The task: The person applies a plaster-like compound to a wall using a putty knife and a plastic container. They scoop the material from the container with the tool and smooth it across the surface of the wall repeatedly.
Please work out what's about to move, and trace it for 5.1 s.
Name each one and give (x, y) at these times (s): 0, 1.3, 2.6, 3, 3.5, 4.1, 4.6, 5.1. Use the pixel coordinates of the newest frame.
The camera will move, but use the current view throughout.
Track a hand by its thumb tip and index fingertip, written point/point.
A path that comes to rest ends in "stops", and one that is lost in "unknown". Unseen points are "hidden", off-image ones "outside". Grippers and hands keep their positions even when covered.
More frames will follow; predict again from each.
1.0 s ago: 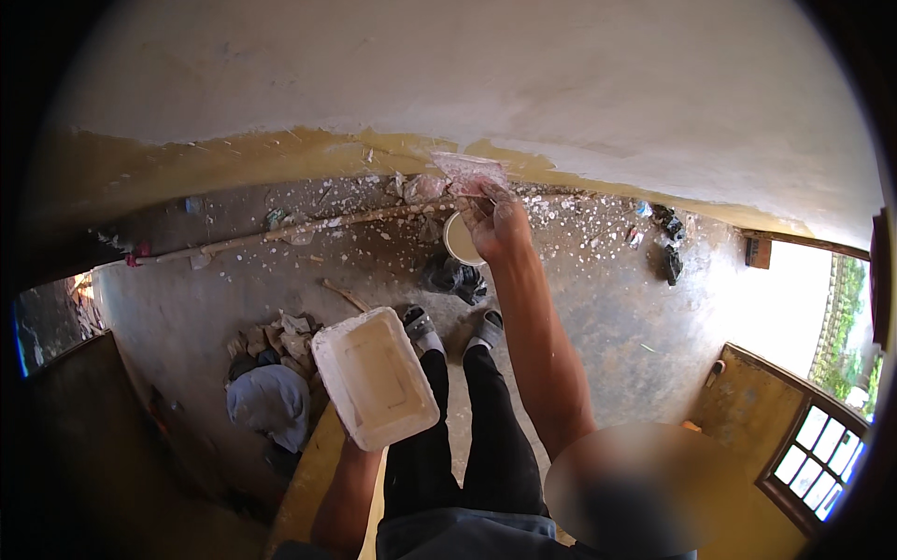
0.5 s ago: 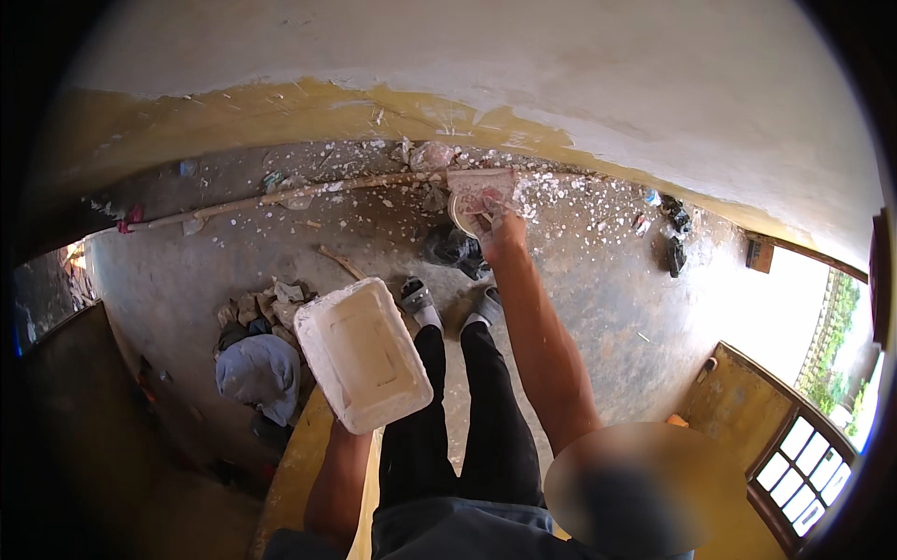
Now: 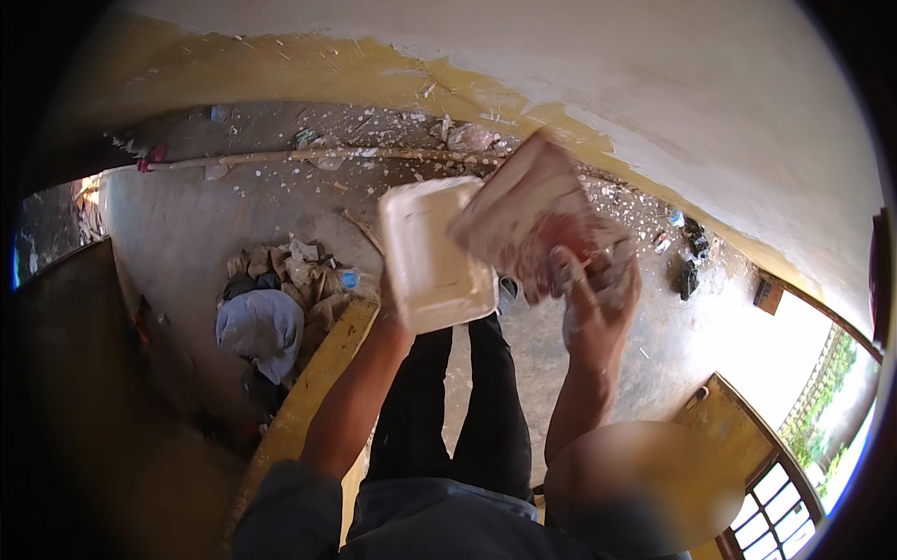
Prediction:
white rectangular plastic container: hidden (556, 239) (307, 272) (311, 281) (325, 285) (330, 295) (314, 292) (315, 293)
plaster-covered red putty knife: (533, 221) (598, 261) (470, 118) (508, 127) (525, 122) (546, 150) (550, 146) (520, 139)
right hand: (567, 242)/(583, 217) (620, 265)/(614, 254) (485, 122)/(482, 117) (521, 131)/(520, 127) (536, 136)/(534, 130) (545, 140)/(561, 142) (548, 145)/(545, 141) (512, 140)/(530, 134)

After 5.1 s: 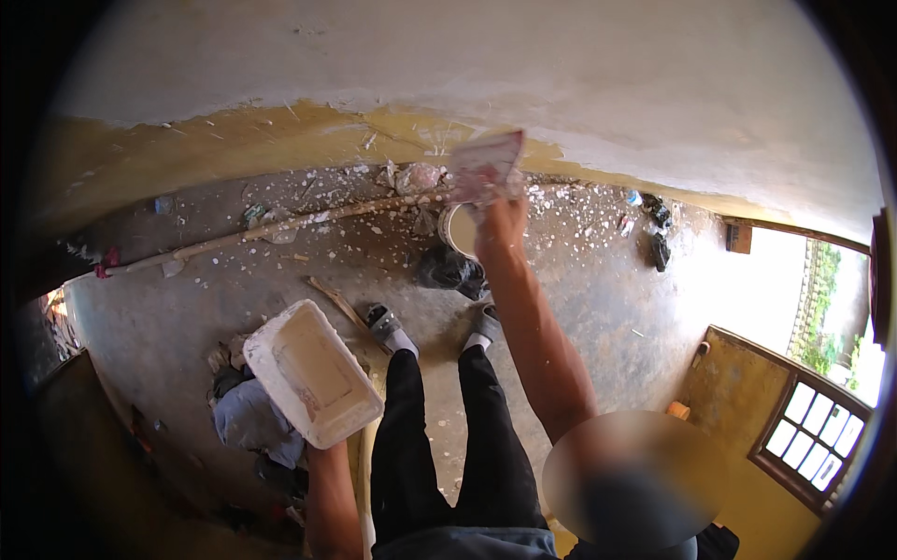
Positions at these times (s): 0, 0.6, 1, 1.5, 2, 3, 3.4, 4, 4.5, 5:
white rectangular plastic container: (313, 372) (302, 371) (310, 378) (322, 374) (299, 372) (320, 374) (360, 334) (454, 260) (583, 237) (603, 238)
plaster-covered red putty knife: (488, 168) (479, 180) (524, 161) (470, 119) (450, 171) (455, 85) (541, 143) (606, 208) (621, 244) (642, 249)
left hand: (276, 389)/(305, 348) (273, 386)/(297, 344) (279, 389)/(307, 344) (286, 381)/(319, 341) (275, 377)/(303, 344) (303, 391)/(329, 356) (330, 344)/(359, 309) (402, 270)/(423, 240) (539, 220)/(574, 206) (558, 226)/(591, 212)
right hand: (480, 171)/(495, 160) (480, 168)/(477, 167) (533, 164)/(528, 157) (470, 150)/(499, 122) (464, 172)/(463, 160) (450, 129)/(476, 113) (553, 146)/(546, 140) (624, 216)/(631, 196) (641, 258)/(648, 244) (645, 268)/(658, 240)

